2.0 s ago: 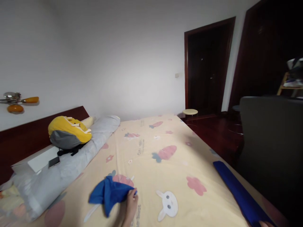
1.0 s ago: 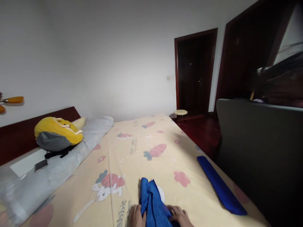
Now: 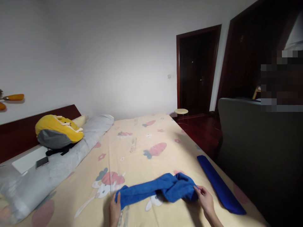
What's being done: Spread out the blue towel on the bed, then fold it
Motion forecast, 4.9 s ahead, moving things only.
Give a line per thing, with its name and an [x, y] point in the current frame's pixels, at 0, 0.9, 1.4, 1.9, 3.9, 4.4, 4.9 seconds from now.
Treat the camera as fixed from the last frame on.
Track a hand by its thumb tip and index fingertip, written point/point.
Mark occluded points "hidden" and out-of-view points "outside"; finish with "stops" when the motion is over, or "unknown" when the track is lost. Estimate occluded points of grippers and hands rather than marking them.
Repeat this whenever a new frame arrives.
blue towel: [159, 188] [159, 191] [158, 194] [154, 189] [158, 196] [159, 193] [159, 193]
left hand: [119, 194]/[121, 194] [127, 196]/[126, 204] unknown
right hand: [194, 187]/[194, 189] [192, 190]/[193, 196] [193, 197]/[187, 189] [194, 174]/[198, 174] [222, 216]/[216, 213] [157, 203]/[154, 191] [208, 209]/[207, 194]

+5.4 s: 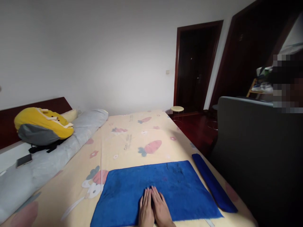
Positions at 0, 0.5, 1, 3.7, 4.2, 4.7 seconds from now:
blue towel: [152, 191] [152, 191] [152, 191] [152, 191] [154, 188] [152, 183]
left hand: [148, 206]/[149, 191] [108, 204]/[106, 194] [144, 200]/[145, 187] [150, 176]/[149, 170] [150, 173]/[151, 170] [141, 154]/[141, 152]
right hand: [154, 203]/[151, 190] [185, 189]/[187, 178] [152, 196]/[149, 186] unknown

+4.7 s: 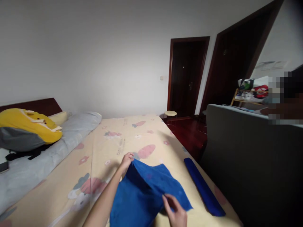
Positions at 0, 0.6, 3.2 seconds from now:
blue towel: [144, 190] [134, 168] [144, 197]
left hand: [134, 159]/[134, 157] [103, 149]/[104, 145] outside
right hand: [163, 199]/[163, 197] [160, 139]/[159, 135] [161, 212]/[161, 209]

